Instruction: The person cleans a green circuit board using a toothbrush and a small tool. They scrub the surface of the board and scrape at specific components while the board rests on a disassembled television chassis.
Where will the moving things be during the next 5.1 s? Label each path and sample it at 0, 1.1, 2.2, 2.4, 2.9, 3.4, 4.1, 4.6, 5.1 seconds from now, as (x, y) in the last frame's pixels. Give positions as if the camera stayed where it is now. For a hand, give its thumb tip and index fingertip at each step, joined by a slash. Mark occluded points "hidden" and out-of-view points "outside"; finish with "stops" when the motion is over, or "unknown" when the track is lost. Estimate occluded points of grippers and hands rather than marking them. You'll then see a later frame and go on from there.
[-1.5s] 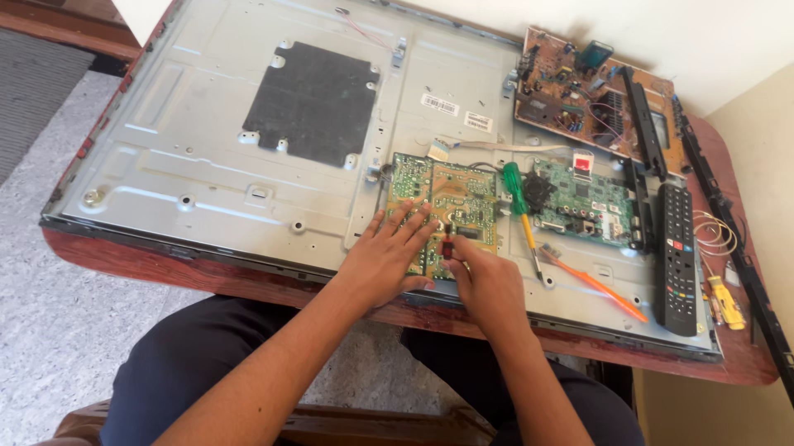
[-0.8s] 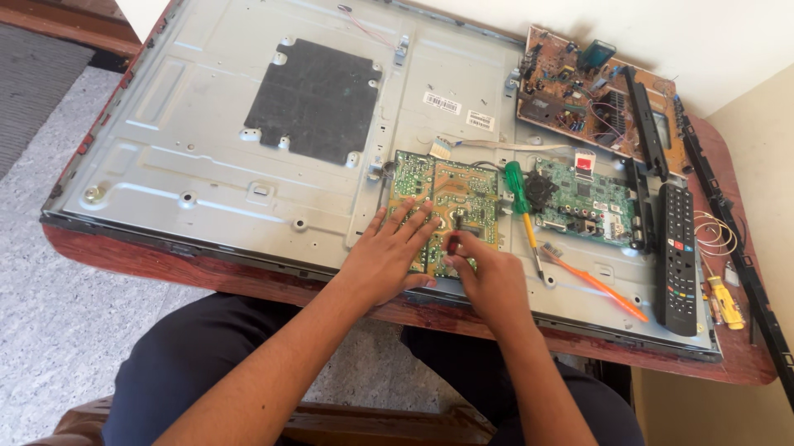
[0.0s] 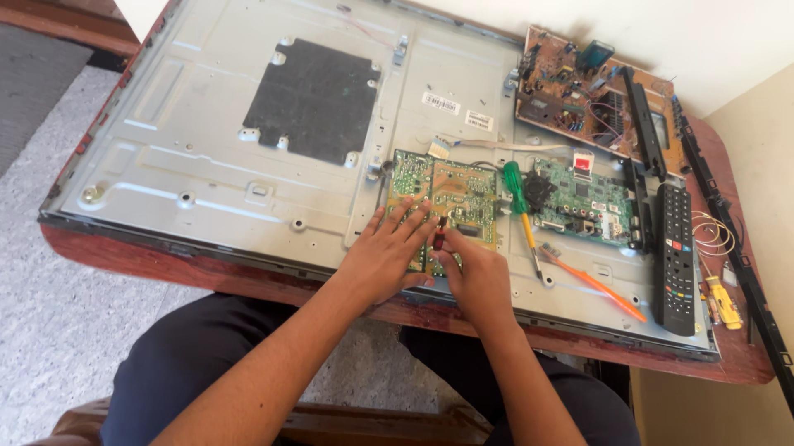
small red-handled scraping tool: (439, 238) (446, 235) (449, 240) (448, 235) (467, 236) (501, 231) (464, 230) (448, 223) (458, 229)
right hand: (438, 251)/(445, 236) (446, 249)/(453, 229) (440, 250)/(445, 241) (445, 243)/(446, 233) (453, 251)/(459, 234) (476, 243)/(486, 233) (454, 241)/(458, 234) (451, 239)/(457, 228) (447, 241)/(455, 221)

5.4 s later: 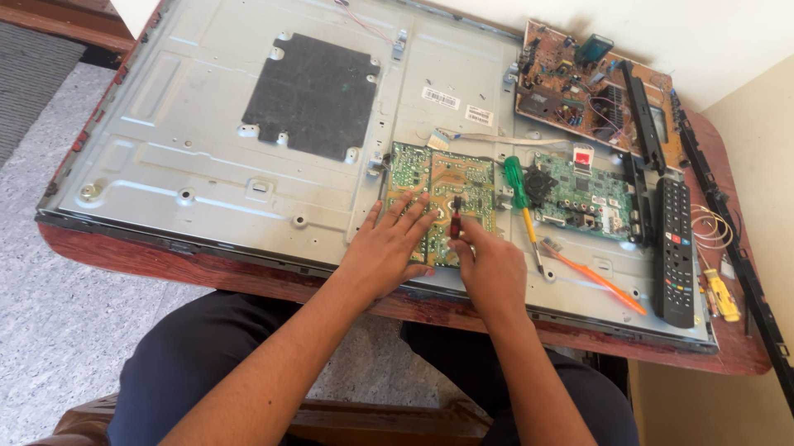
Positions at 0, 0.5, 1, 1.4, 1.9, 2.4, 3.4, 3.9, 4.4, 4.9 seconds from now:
small red-handled scraping tool: (455, 225) (454, 217) (457, 217) (459, 223) (456, 218) (466, 218) (493, 221) (482, 215) (491, 218) (491, 215)
right hand: (449, 241)/(451, 226) (451, 229)/(455, 218) (451, 229)/(456, 218) (452, 235)/(458, 226) (450, 230)/(455, 224) (456, 230)/(463, 222) (481, 238)/(488, 228) (476, 233)/(482, 224) stops

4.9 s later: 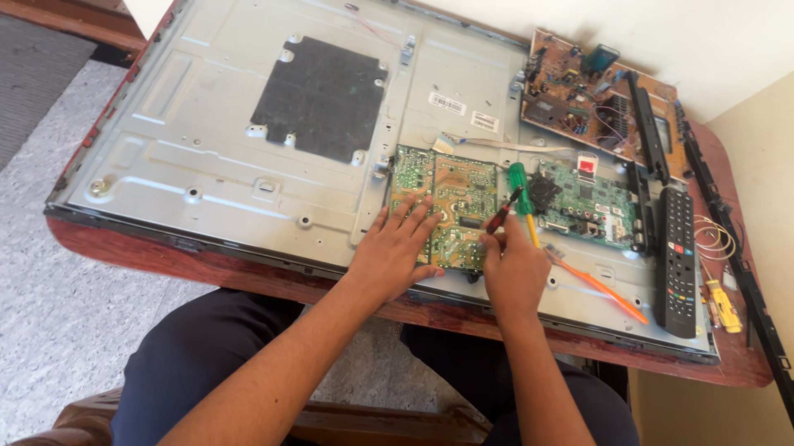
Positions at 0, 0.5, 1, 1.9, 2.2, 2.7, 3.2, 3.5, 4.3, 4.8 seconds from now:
small red-handled scraping tool: (498, 219) (453, 227) (422, 191) (417, 187) (415, 186) (405, 177) (387, 167) (391, 164) (393, 169) (400, 173)
orange toothbrush: (595, 285) (595, 285) (596, 280) (496, 280) (505, 249) (477, 276) (477, 280) (523, 285) (463, 280) (600, 273)
left hand: (444, 274)/(438, 212) (465, 247)/(471, 223) (428, 197)/(441, 217) (424, 191)/(434, 211) (422, 189)/(431, 211) (412, 181)/(425, 201) (394, 171)/(408, 189) (397, 168)/(411, 186) (402, 172)/(415, 189) (412, 172)/(420, 189)
right hand: (485, 236)/(492, 227) (459, 259)/(455, 245) (604, 289)/(613, 268) (512, 291)/(501, 280) (523, 261)/(514, 245) (499, 283)/(489, 272) (495, 287)/(491, 270) (540, 291)/(529, 283) (482, 287)/(466, 272) (622, 289)/(621, 267)

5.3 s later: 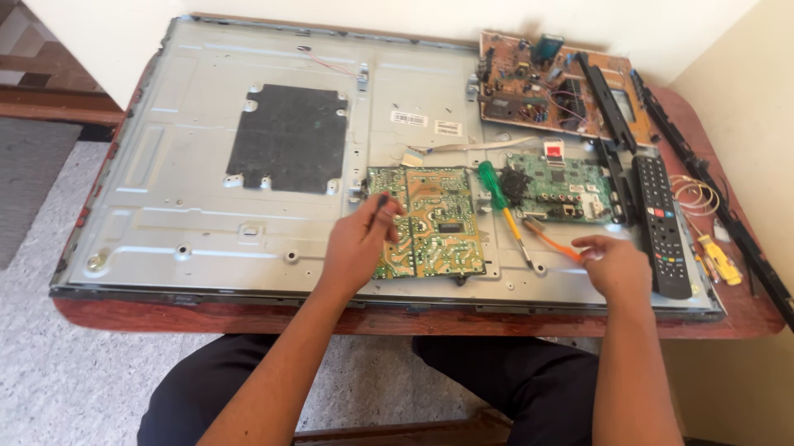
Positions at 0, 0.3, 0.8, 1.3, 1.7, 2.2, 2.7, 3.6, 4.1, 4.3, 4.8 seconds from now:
small red-handled scraping tool: (380, 206) (429, 239) (458, 219) (429, 191) (424, 190) (417, 189) (420, 191) (419, 190) (414, 191) stops
left hand: (391, 202)/(403, 216) (430, 245)/(431, 263) (416, 240)/(405, 250) (412, 244)/(394, 210) (425, 274)/(387, 212) stops
right hand: (585, 262)/(578, 241) (465, 241)/(457, 217) (480, 206)/(467, 206) (417, 210)/(417, 200) (418, 206)/(417, 196) (412, 201)/(413, 194) (413, 205)/(414, 196) (414, 205)/(413, 196) (413, 203)/(413, 195) (412, 207)/(411, 197) (413, 198)/(413, 189)

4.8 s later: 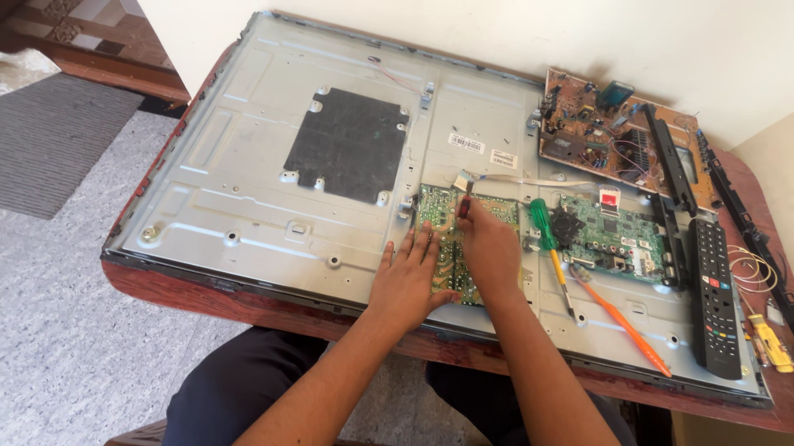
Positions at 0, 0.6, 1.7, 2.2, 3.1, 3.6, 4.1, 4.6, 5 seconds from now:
right hand: (463, 219)/(464, 211) (461, 223)/(463, 214) (460, 219)/(461, 211) (462, 212)/(463, 204) (461, 217)/(463, 210) (464, 215)/(466, 202) (455, 204)/(458, 197) (455, 209)/(458, 200) (455, 213)/(458, 205)

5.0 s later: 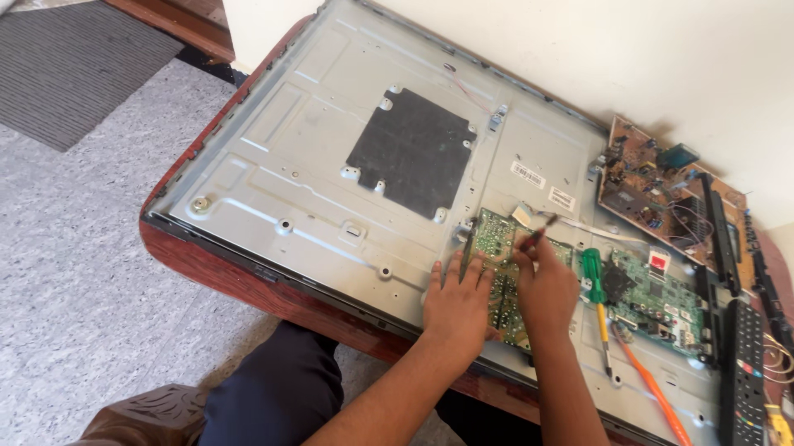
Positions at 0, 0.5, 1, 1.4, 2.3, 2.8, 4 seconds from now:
small red-handled scraping tool: (531, 240) (531, 248) (536, 244) (538, 245) (540, 233) (536, 235) (495, 258)
left hand: (495, 337)/(488, 266) (495, 337)/(488, 268) (496, 339)/(488, 266) (497, 341)/(491, 269) (498, 342)/(490, 267) (498, 339)/(489, 264) (504, 264)/(505, 269)
right hand: (519, 252)/(523, 244) (519, 258)/(523, 252) (523, 250)/(529, 250) (526, 252)/(529, 249) (527, 242)/(530, 238) (526, 242)/(530, 237) (638, 405)/(648, 384)

